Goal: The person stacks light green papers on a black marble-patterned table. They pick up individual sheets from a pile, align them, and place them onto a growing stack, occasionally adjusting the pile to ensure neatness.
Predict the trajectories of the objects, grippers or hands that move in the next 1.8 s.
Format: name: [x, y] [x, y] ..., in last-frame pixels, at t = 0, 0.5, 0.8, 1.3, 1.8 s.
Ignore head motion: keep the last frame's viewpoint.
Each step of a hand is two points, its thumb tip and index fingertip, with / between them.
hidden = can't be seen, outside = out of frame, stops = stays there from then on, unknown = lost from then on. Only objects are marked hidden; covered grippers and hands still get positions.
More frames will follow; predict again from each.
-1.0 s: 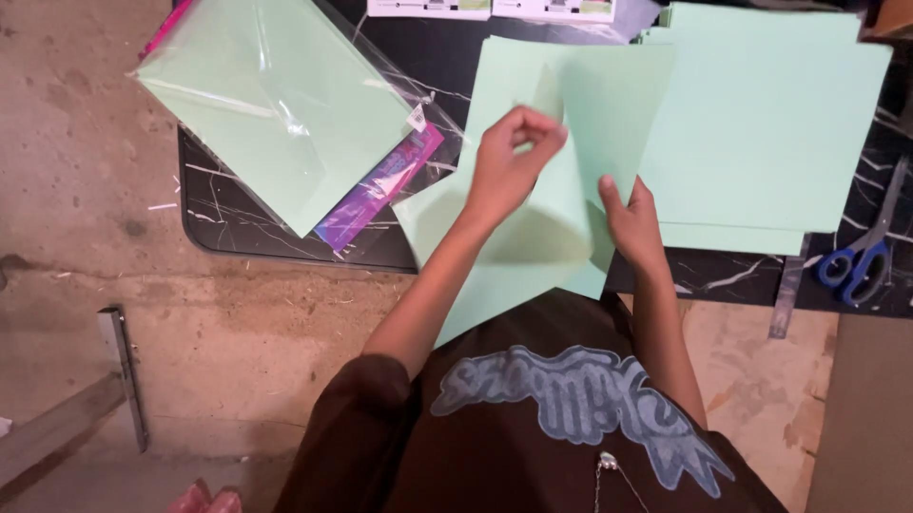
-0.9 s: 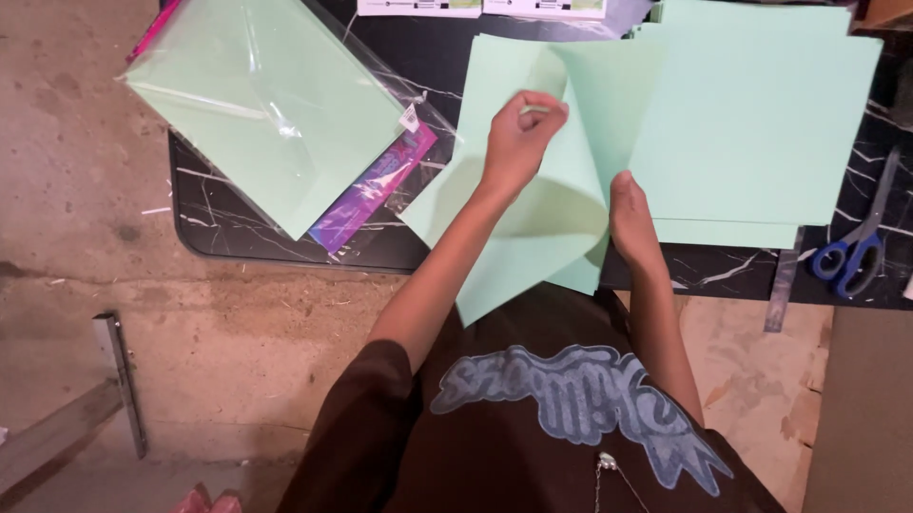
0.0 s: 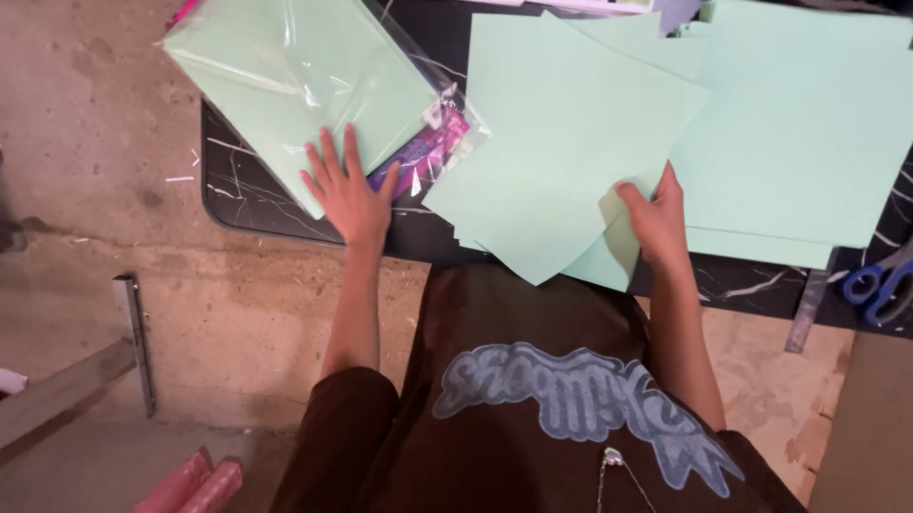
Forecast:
bunch of light green paper sheets: [564, 147] [571, 144] [722, 143] [615, 47] [598, 97]
clear plastic pack of green paper: [317, 97] [297, 98] [329, 71] stops
left hand: [398, 163]/[350, 126] [360, 177]/[318, 136] [463, 130]/[443, 91] [549, 84]/[505, 21] [524, 86]/[484, 7]
right hand: [622, 185]/[632, 158] [629, 191]/[641, 160] [702, 214]/[722, 178] [669, 129]/[671, 110] [643, 114]/[652, 85]

